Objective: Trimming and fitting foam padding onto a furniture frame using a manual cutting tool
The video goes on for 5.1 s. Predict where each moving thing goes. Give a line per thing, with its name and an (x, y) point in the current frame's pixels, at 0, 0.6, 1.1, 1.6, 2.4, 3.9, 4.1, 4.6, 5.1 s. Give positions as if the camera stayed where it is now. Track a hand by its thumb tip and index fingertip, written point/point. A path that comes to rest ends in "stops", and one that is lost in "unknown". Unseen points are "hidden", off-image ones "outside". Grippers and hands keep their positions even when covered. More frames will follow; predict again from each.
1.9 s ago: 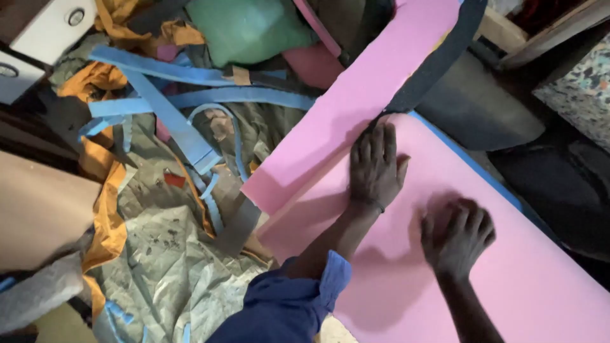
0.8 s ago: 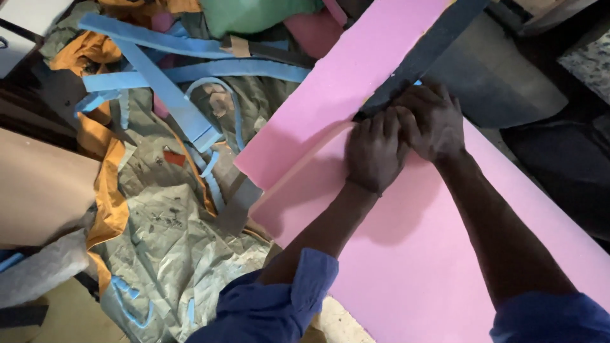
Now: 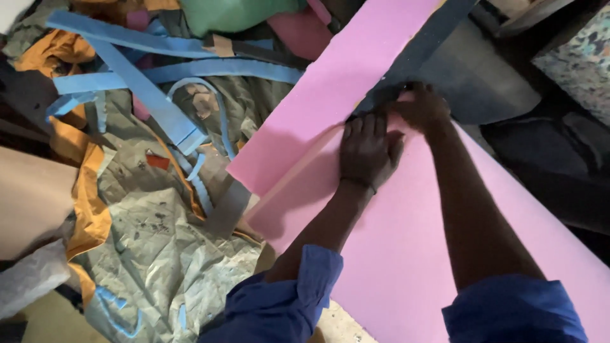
large pink foam sheet: (453, 252) (447, 255) (443, 259) (445, 265) (447, 248) (462, 274) (464, 271) (459, 273) (498, 314)
left hand: (403, 134)/(382, 124) (375, 165)/(371, 125) (380, 159)/(352, 127) (355, 168)/(341, 135) (336, 180)/(316, 152) (316, 220)/(297, 185) (315, 221)/(295, 188) (309, 235)/(290, 198) (344, 218)/(325, 173)
right hand: (385, 106)/(406, 90) (385, 105)/(401, 91) (392, 101)/(410, 88) (361, 122)/(411, 83) (348, 125)/(397, 87) (308, 170)/(337, 127) (302, 172)/(337, 129) (300, 182)/(327, 145) (324, 240)/(342, 207)

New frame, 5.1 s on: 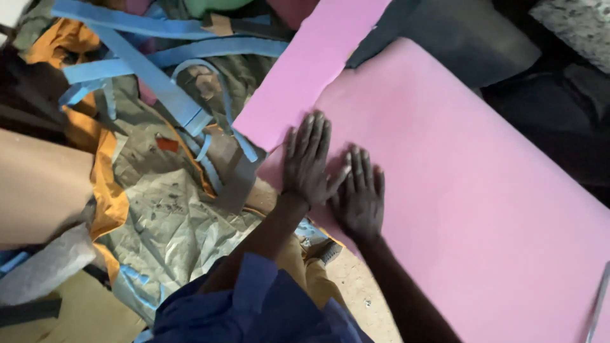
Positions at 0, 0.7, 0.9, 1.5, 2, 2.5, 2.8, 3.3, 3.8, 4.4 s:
large pink foam sheet: (491, 233) (473, 202) (476, 186) (459, 197) (432, 206) (423, 188) (427, 195) (457, 212) (474, 207) (468, 223)
left hand: (349, 162)/(329, 121) (350, 160)/(332, 119) (352, 164)/(332, 119) (384, 96)/(385, 65) (383, 99)/(374, 90) (383, 91)/(373, 67) (382, 96)/(374, 65) (374, 128)/(368, 82) (390, 149)/(380, 101) (355, 235)/(377, 222)
right hand: (331, 189)/(346, 156) (398, 110)/(397, 106) (390, 66)/(391, 73) (400, 43)/(402, 44) (385, 61)/(389, 59) (379, 68)/(387, 65) (377, 63)/(380, 61) (383, 55)/(386, 56) (417, 73)/(426, 64) (417, 61)/(425, 61)

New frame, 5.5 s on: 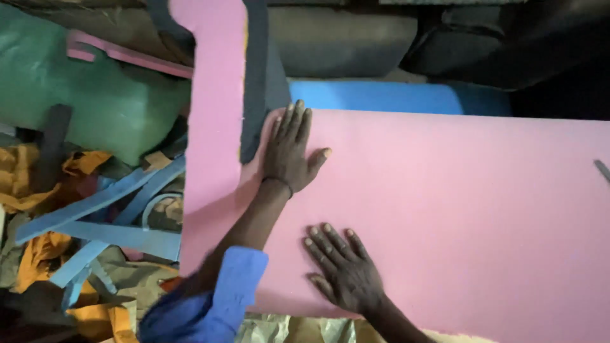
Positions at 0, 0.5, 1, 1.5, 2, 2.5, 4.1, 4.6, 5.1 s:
large pink foam sheet: (496, 229) (468, 211) (455, 212) (495, 241) (516, 226) (513, 223) (525, 230) (539, 231) (493, 226)
left hand: (329, 150)/(309, 112) (330, 143)/(307, 104) (326, 133)/(313, 111) (346, 192)/(328, 152) (528, 116)/(485, 95) (546, 229)/(536, 180) (524, 286)/(534, 246) (501, 276)/(471, 234) (514, 271)/(479, 231)
right hand: (309, 275)/(306, 240) (308, 275)/(306, 239) (310, 275)/(308, 239) (306, 279)/(329, 235) (336, 269)/(336, 248) unknown

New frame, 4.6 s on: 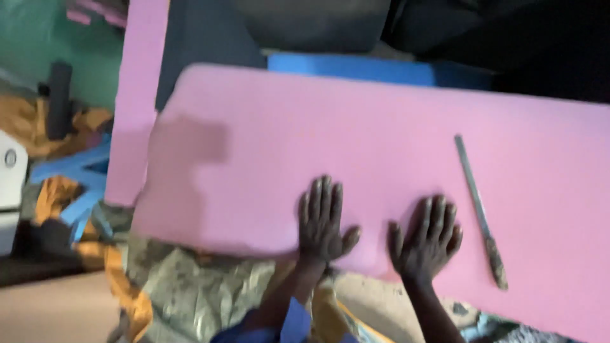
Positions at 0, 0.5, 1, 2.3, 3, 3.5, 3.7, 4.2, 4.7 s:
large pink foam sheet: (419, 195) (390, 189) (413, 193) (420, 192) stops
long knife with wrapped handle: (480, 214) (480, 214) (480, 214) (480, 214) (480, 214) (403, 172) (402, 164) stops
left hand: (360, 227)/(337, 185) (365, 221)/(338, 181) (447, 245)/(429, 193) (450, 227)/(426, 192) (473, 230)/(450, 208) (455, 165)/(450, 131) (488, 226)/(484, 195) (482, 234)/(477, 203) (502, 244)/(486, 206)
right hand: (393, 223)/(428, 200) (390, 221)/(427, 197) (405, 226)/(419, 201) (470, 172)/(463, 140) (476, 267)/(485, 235) (477, 271)/(486, 236) (473, 268)/(491, 234) (476, 266)/(488, 234) (583, 140)/outside

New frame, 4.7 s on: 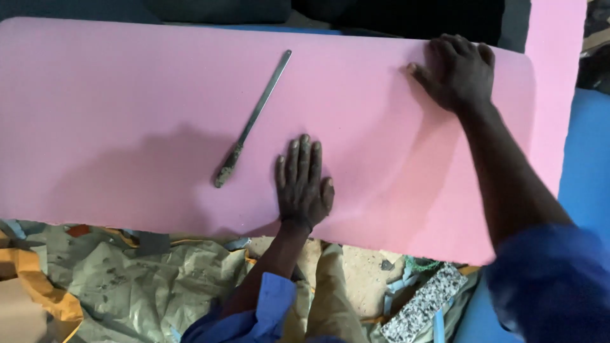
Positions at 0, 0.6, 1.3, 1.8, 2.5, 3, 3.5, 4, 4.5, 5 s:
large pink foam sheet: (267, 133) (267, 133) (270, 134) (304, 110) (292, 116) (296, 116) (298, 121) (298, 113) (298, 105) (309, 111)
left hand: (330, 180)/(316, 146) (393, 131)/(377, 94) (388, 132)/(379, 96) (496, 79)/(516, 56) (501, 85)/(474, 88) (494, 94)/(484, 90) (499, 117)/(495, 109) (488, 127)/(490, 111) (491, 123)/(485, 104) (485, 155)/(491, 129)
right hand: (409, 76)/(432, 44) (395, 99)/(419, 68) (467, 76)/(516, 63) (481, 87)/(527, 69) (458, 112)/(471, 109) (498, 145)/(528, 130) (489, 128)/(498, 125) (505, 126)/(511, 130) (489, 179)/(516, 185) (483, 168)/(488, 177)

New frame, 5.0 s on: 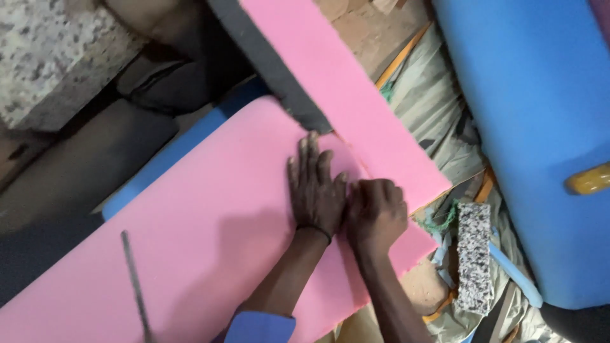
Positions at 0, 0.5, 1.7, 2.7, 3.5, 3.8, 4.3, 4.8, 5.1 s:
large pink foam sheet: (162, 281) (182, 279) (158, 291) (146, 307) (152, 300) (163, 320) (170, 311) (162, 322) (164, 322)
left hand: (347, 169)/(330, 149) (354, 182)/(363, 166) (371, 181)/(351, 138) (322, 142)/(309, 120) (324, 135)/(289, 110) (295, 103)/(279, 87) (290, 86)/(294, 99) (343, 191)/(310, 171) (354, 209)/(312, 192)
right hand: (354, 182)/(363, 186) (360, 196)/(364, 179) (342, 235)/(370, 196) (326, 132)/(359, 104) (330, 136)/(359, 109) (329, 138)/(358, 111) (328, 133)/(360, 108) (334, 151)/(363, 114) (335, 169)/(355, 119)

